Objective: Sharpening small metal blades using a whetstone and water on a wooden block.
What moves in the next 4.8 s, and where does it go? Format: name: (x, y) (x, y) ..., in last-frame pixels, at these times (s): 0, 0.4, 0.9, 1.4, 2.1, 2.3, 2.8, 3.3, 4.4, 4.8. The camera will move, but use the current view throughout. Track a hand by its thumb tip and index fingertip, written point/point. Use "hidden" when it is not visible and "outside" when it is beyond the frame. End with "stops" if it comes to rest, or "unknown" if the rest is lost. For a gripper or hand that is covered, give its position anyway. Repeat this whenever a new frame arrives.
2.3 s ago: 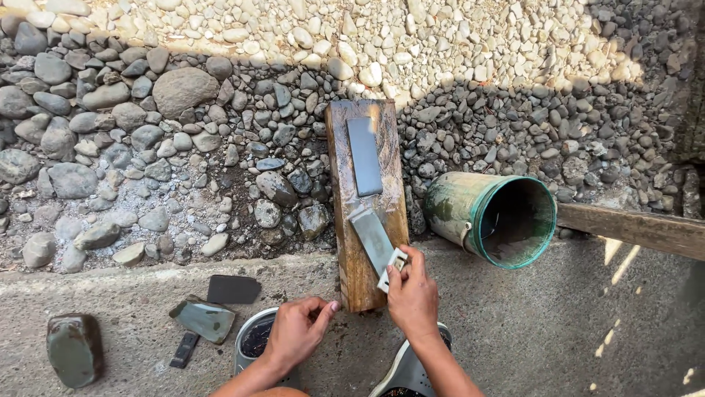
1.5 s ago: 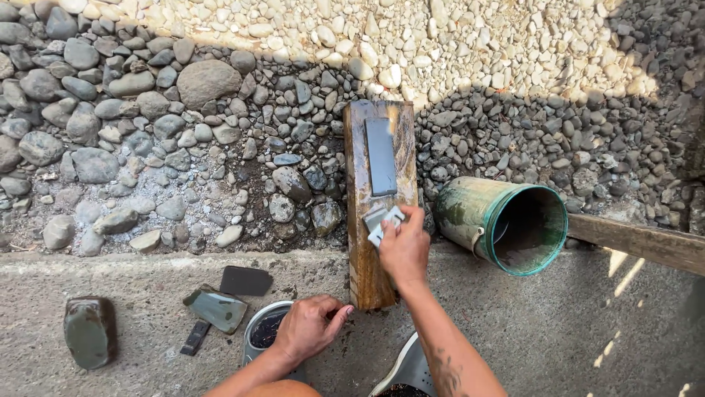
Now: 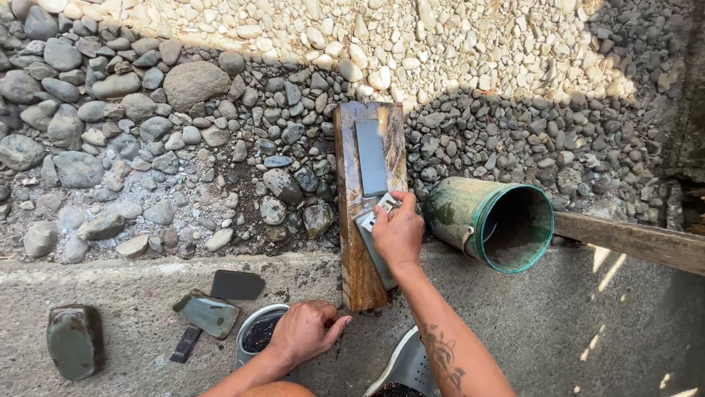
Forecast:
small slotted metal clipper blade: (382, 208) (384, 187) (402, 272) (404, 264) (382, 223) (386, 252) (399, 274) (398, 272) (371, 301) (372, 304)
left hand: (347, 320)/(326, 326) (348, 322)/(325, 329) (348, 321)/(326, 327) (348, 320)/(326, 326) (348, 320)/(326, 327) (347, 319)/(325, 327) (347, 319)/(325, 326) (347, 317)/(326, 326) (378, 337)/(378, 269) (381, 345)/(381, 271)
right hand: (379, 215)/(396, 203) (382, 190)/(396, 177) (396, 275)/(416, 250) (399, 274)/(420, 249) (379, 236)/(395, 207) (384, 258)/(398, 226) (393, 278)/(409, 248) (393, 273)/(410, 244) (375, 327)/(367, 266) (377, 329)/(370, 267)

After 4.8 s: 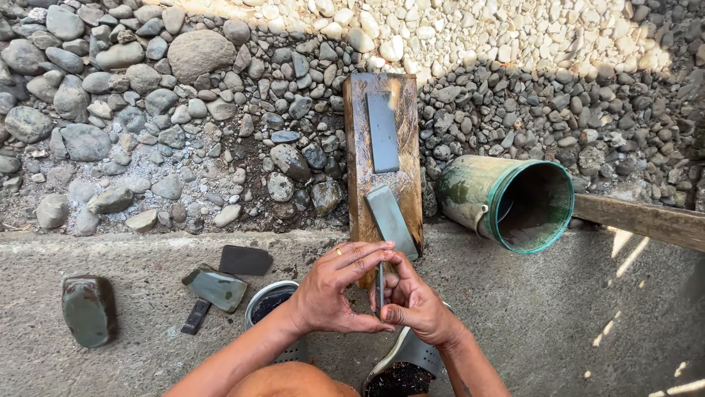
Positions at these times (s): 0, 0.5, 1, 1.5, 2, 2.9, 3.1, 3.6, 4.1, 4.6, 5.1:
small slotted metal clipper blade: (380, 286) (422, 229) (398, 211) (389, 199) (402, 247) (399, 248) (372, 197) (400, 242) (399, 248) (393, 209) (386, 191)
left hand: (388, 327)/(390, 252) (379, 278)/(371, 222) (370, 260)/(367, 221) (359, 251)/(356, 217) (344, 247)/(339, 218) (332, 245)/(329, 221) (341, 250)/(339, 225) (336, 247)/(332, 220) (332, 249)/(330, 223) (346, 249)/(345, 226) (351, 248)/(350, 225)
right hand: (385, 311)/(378, 249) (425, 247)/(433, 246) (390, 230)/(403, 203) (384, 223)/(396, 198) (394, 246)/(400, 222) (392, 250)/(394, 228) (378, 220)/(377, 196) (395, 248)/(399, 227) (384, 249)/(404, 229) (380, 222)/(395, 201) (383, 207)/(388, 188)

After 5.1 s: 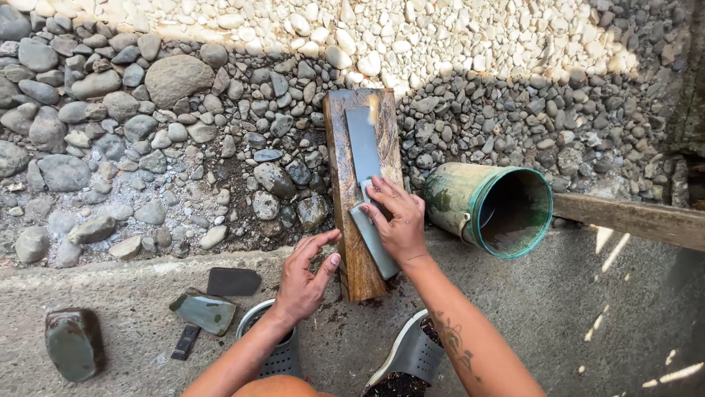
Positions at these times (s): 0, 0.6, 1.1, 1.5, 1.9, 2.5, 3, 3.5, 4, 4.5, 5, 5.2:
small slotted metal clipper blade: (368, 197) (387, 253) (497, 205) (486, 220) (473, 237) (446, 273) (384, 303) (387, 305) (388, 309) (404, 262) (396, 250) (387, 217)
left hand: (335, 256)/(334, 233) (327, 262)/(326, 236) (309, 313)/(309, 285) (318, 311)/(320, 284) (320, 308)/(321, 281) (398, 324)/(385, 254) (394, 340)/(382, 264) (388, 341)/(388, 272) (391, 346)/(392, 269) (365, 305)/(347, 241) (330, 312)/(320, 268) (330, 312)/(321, 270)
right hand: (366, 214)/(370, 195) (383, 254)/(384, 235) (489, 208)/(487, 202) (458, 190)/(459, 176) (462, 182)/(460, 176) (424, 260)/(434, 253) (399, 295)/(381, 281) (388, 332)/(374, 310) (393, 316)/(375, 284) (402, 270)/(418, 242) (393, 255)/(408, 225) (385, 226)/(400, 197)

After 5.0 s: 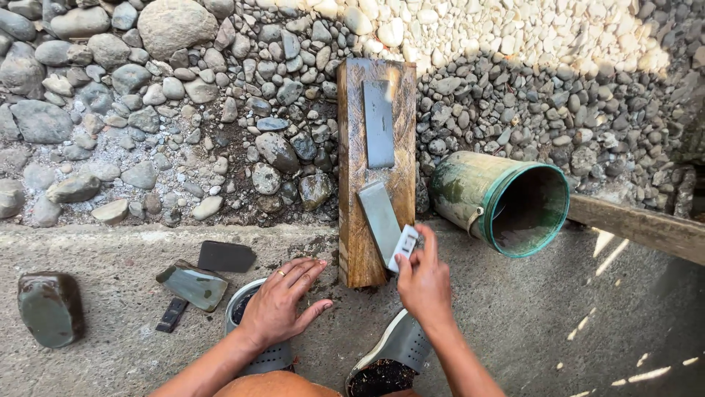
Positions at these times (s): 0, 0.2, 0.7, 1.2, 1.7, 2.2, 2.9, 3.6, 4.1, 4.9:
small slotted metal clipper blade: (404, 247) (398, 212) (395, 196) (401, 238) (401, 254) (396, 224) (387, 235) (383, 229) (385, 197) (386, 234)
right hand: (400, 252)/(419, 223) (396, 221)/(415, 193) (392, 213)/(410, 184) (397, 240)/(414, 211) (398, 255)/(414, 225) (391, 233)/(414, 213) (383, 234)/(404, 213) (377, 227)/(406, 212) (381, 206)/(408, 193) (381, 226)/(407, 214)

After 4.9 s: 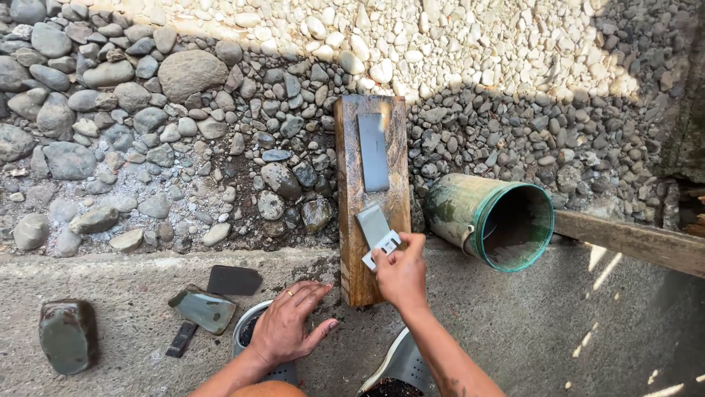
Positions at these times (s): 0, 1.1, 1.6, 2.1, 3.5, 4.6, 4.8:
small slotted metal clipper blade: (382, 249) (395, 260) (404, 265) (401, 251) (396, 260) (384, 239) (376, 210)
gray-green rectangular whetstone: (379, 240) (379, 240) (379, 240) (376, 216) (374, 233) stops
left hand: (334, 323)/(328, 285) (332, 323)/(326, 285) (333, 323)/(327, 285) (363, 231)/(345, 194) (326, 237)/(322, 230) (311, 340)/(305, 310) (311, 342)/(305, 310)
right hand: (377, 242)/(401, 229) (390, 264)/(407, 241) (397, 269)/(418, 251) (397, 252)/(415, 232) (392, 256)/(406, 233) (381, 238)/(400, 219) (375, 222)/(393, 202)

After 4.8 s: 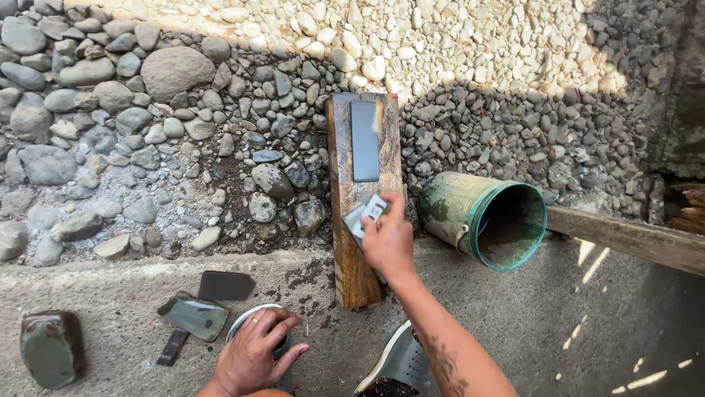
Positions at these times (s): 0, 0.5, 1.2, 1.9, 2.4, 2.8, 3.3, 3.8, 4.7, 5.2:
small slotted metal clipper blade: (370, 214) (375, 213) (387, 238) (377, 232) (367, 210) (365, 215) (365, 216) (377, 234) (398, 265) (379, 235)
right hand: (369, 226)/(387, 206) (375, 228)/(392, 204) (387, 248)/(402, 222) (374, 235)/(390, 210) (364, 221)/(384, 201) (362, 223)/(384, 205) (362, 226)/(384, 206) (372, 235)/(393, 213) (391, 263)/(409, 239) (378, 242)/(392, 217)

